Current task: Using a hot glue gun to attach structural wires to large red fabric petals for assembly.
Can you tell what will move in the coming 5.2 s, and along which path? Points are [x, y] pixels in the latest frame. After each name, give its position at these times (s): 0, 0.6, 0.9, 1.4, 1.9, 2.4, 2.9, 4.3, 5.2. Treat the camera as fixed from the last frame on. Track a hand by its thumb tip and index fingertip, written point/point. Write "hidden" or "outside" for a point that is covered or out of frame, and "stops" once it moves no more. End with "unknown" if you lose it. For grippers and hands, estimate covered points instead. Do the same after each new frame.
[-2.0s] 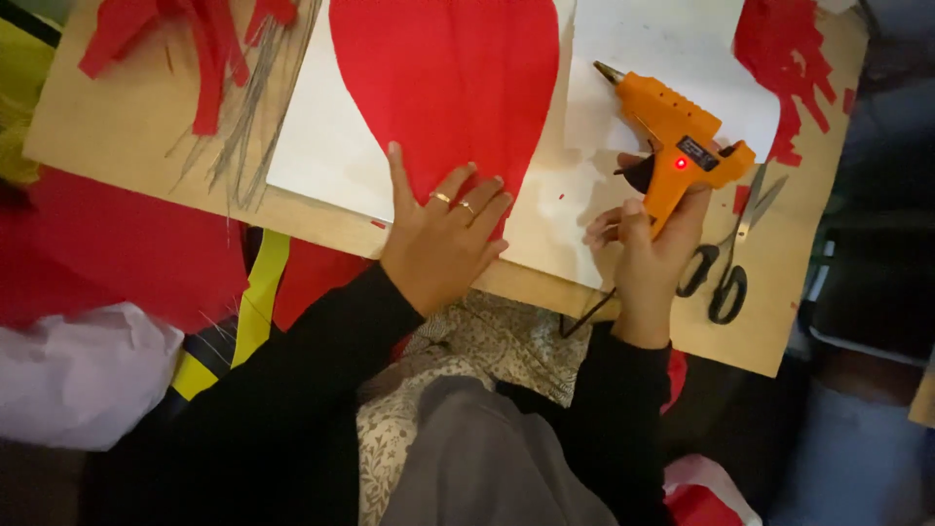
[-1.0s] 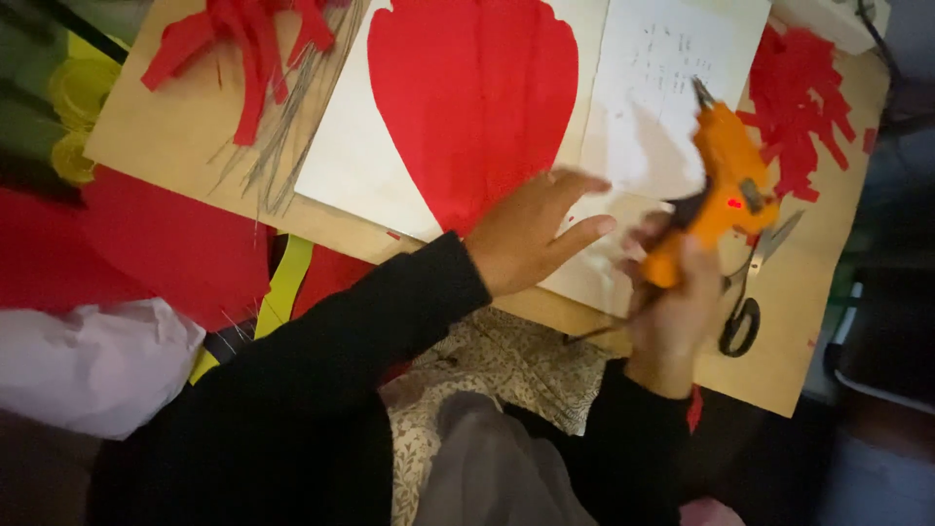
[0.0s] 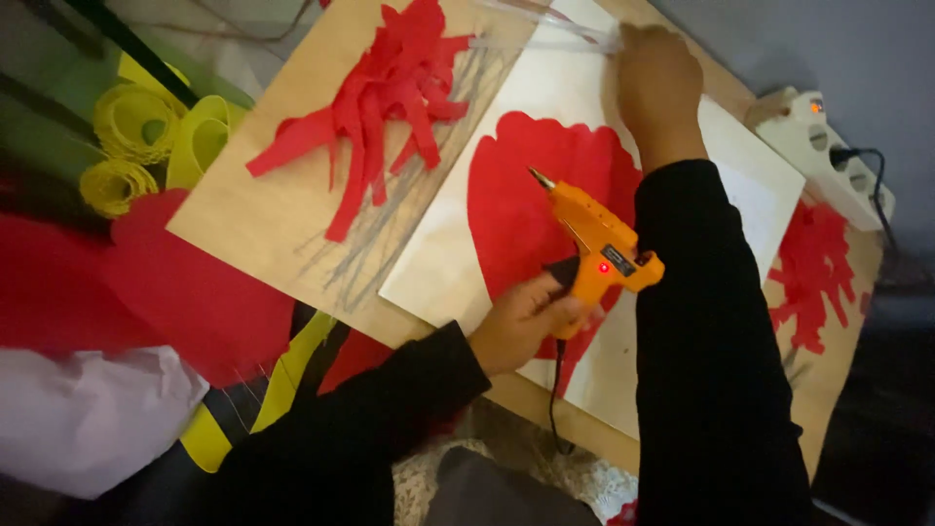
orange hot glue gun: [602, 245] [600, 241] [599, 239] [599, 237] [606, 249] [658, 301] [674, 330] [699, 406] [714, 415]
translucent glue stick: [552, 23] [566, 43] [558, 39] [583, 39] [866, 358] [778, 470] [754, 456] [809, 522] [804, 519]
left hand: [575, 301]/[592, 292] [580, 301]/[594, 298] [579, 298]/[591, 301] [579, 298]/[591, 295] [582, 310]/[598, 312] [622, 363]/[641, 364] [638, 388]/[657, 393] [676, 464]/[679, 455] [693, 463]/[681, 464]
right hand: [629, 51]/[631, 32] [637, 75]/[632, 63] [620, 74]/[614, 71] [644, 79]/[634, 77] [840, 382]/[822, 392] outside outside outside/[862, 524] [783, 494]/[760, 460]

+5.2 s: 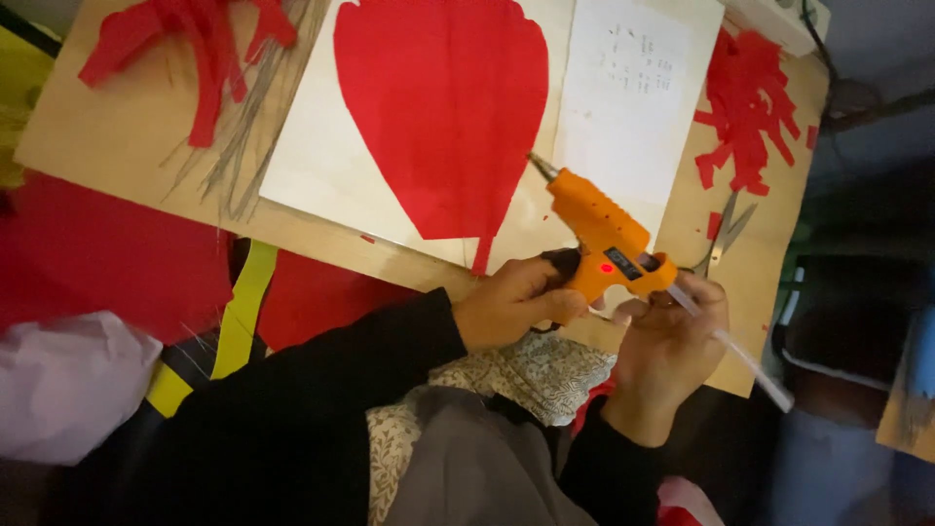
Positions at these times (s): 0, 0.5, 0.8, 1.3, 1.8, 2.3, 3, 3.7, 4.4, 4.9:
orange hot glue gun: [609, 241] [676, 263] [695, 274] [667, 277] [588, 290] [566, 291] [560, 289] [560, 290] [563, 287] [569, 292]
translucent glue stick: [716, 330] [738, 357] [748, 357] [740, 363] [745, 396] [714, 387] [689, 384] [685, 383] [693, 383] [705, 390]
narrow red fabric strip: [497, 139] [497, 139] [497, 139] [495, 153] [494, 152] [479, 146] [471, 149] [470, 151] [472, 144] [478, 142]
left hand: [593, 293]/[586, 301] [571, 321]/[551, 304] [526, 316]/[512, 297] [523, 284]/[512, 267] [490, 205]/[482, 203] [485, 194]/[475, 195] [476, 192]/[473, 193] [475, 191]/[473, 190] [475, 188]/[474, 187] [477, 192]/[483, 179]
right hand: [700, 314]/[682, 292] [664, 289]/[626, 264] [682, 305]/[648, 275] [657, 303]/[627, 278] [559, 308]/[555, 321] [548, 313]/[546, 319] [541, 306]/[543, 352] [542, 307]/[544, 343] [546, 307]/[549, 341] [549, 314]/[553, 333]

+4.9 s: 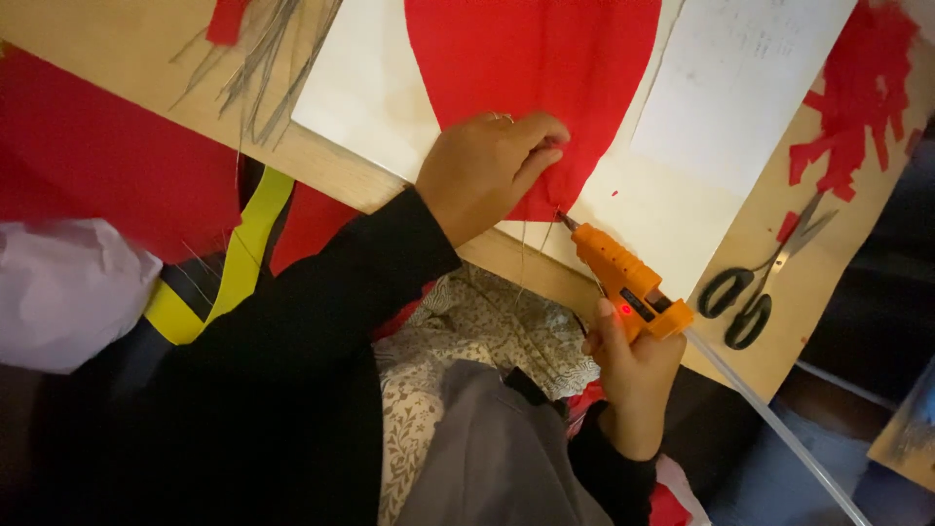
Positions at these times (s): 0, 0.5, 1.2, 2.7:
right hand: [600, 303]/[599, 323] [604, 311]/[602, 329] [599, 308]/[590, 343] [600, 307]/[593, 331]

